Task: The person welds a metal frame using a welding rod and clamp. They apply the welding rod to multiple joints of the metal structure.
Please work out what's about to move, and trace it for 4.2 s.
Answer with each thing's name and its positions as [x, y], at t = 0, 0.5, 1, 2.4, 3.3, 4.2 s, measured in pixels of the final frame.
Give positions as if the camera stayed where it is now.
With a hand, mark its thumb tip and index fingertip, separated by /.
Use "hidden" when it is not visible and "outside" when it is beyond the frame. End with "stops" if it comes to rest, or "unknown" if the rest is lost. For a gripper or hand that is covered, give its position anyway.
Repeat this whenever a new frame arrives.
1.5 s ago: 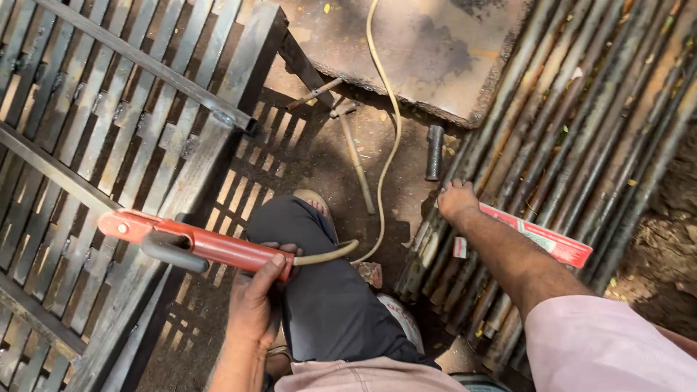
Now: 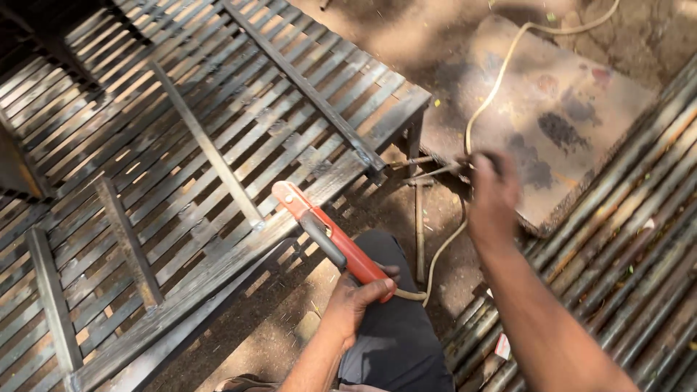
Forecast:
red welding electrode holder: [332, 242] [313, 276] [309, 299] [357, 339] [353, 340] [362, 318]
thin welding rod: hidden [357, 251] [279, 285] [164, 285] [158, 280] [213, 202]
left hand: [390, 283]/[386, 265] [368, 323]/[378, 290] [360, 364]/[344, 320] [171, 294]/[195, 281] [170, 288]/[161, 289] [223, 286]/[221, 296]
right hand: [469, 171]/[462, 164] [462, 342]/[453, 323] [302, 352]/[316, 280] [348, 311]/[348, 315] [349, 321]/[343, 319] [379, 329]/[364, 294]

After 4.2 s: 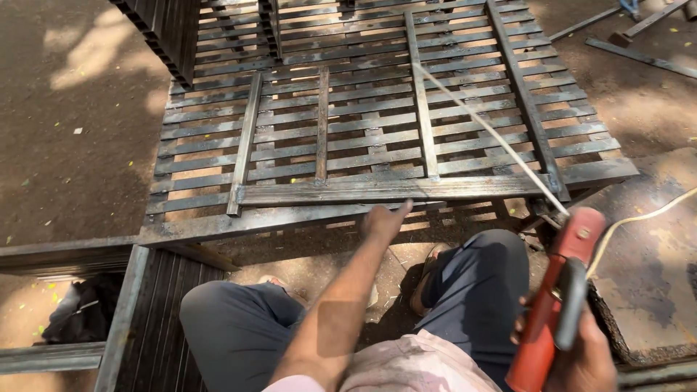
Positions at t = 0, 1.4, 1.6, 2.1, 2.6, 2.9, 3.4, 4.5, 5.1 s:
red welding electrode holder: [555, 299] [445, 245] [394, 235] [377, 219] [358, 214] [350, 214] [354, 204] [368, 207] [360, 213]
thin welding rod: [492, 133] [315, 132] [258, 141] [257, 136] [234, 133] [223, 135] [230, 126] [244, 120] [241, 133]
square-tube metal frame with four crossbars: [392, 166] [400, 112] [378, 99] [357, 80] stops
left hand: [408, 201]/[388, 208] [379, 123]/[383, 123] [370, 105]/[378, 109] [387, 78]/[395, 91] [388, 76]/[398, 96] [386, 75]/[398, 97] [382, 74]/[397, 101] [386, 74]/[400, 94] [389, 70]/[401, 92]
right hand: [591, 315]/[558, 284] [448, 288]/[467, 231] [400, 275]/[418, 219] [385, 255]/[396, 207] [365, 251]/[375, 197] [359, 251]/[361, 196] [361, 246]/[373, 190] [376, 248]/[383, 192] [371, 250]/[374, 198]

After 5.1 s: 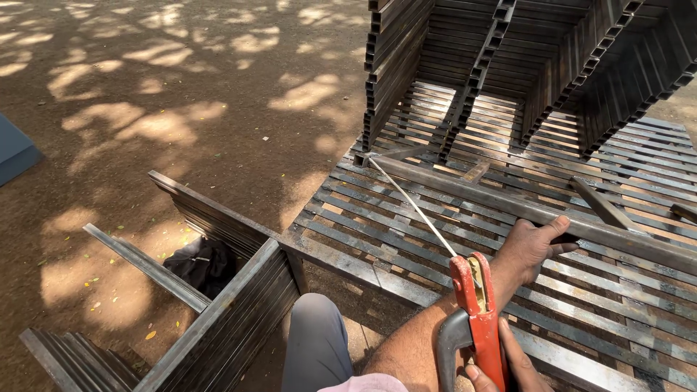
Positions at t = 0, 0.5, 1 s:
red welding electrode holder: [481, 321] [481, 319] [514, 310]
thin welding rod: [413, 205] [413, 203] [438, 197]
right hand: [478, 362]/[501, 316] [478, 359]/[501, 312] [506, 345]/[530, 305]

